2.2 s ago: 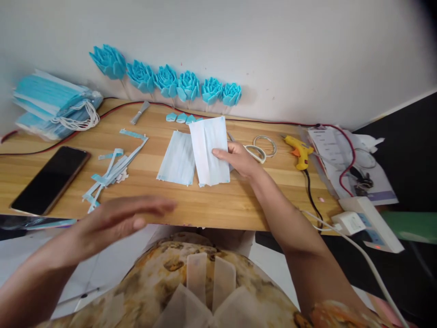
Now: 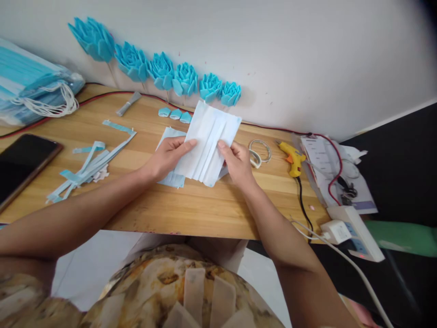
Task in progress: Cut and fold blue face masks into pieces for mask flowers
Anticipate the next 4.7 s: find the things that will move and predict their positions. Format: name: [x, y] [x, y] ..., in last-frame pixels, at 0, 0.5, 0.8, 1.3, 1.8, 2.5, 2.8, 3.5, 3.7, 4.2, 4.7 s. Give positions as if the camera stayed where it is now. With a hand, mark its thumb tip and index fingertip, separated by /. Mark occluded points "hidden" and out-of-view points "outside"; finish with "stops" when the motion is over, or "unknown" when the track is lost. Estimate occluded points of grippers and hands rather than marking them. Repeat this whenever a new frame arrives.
pale blue and white pleated mask piece: [208, 144] [201, 157] [201, 155] [214, 154] [216, 150] [207, 155] [190, 132] [190, 143] [189, 146] [189, 146] [193, 154]
left hand: [198, 138]/[196, 152] [190, 130]/[186, 145] [192, 133]/[189, 147] [211, 170]/[206, 167] [210, 166]/[202, 166] [206, 152]/[194, 155] [189, 127]/[185, 126] [191, 126]/[192, 131] [194, 132]/[190, 131] [185, 119]/[180, 125] [189, 126]/[182, 130]
right hand: [218, 142]/[223, 158] [222, 140]/[227, 157] [215, 144]/[213, 144] [227, 136]/[222, 151] [235, 131]/[217, 134] [209, 152]/[205, 146] [201, 159]/[199, 149] [202, 155]/[203, 157] [199, 160]/[196, 156] [198, 165]/[195, 147] [198, 161]/[195, 152]

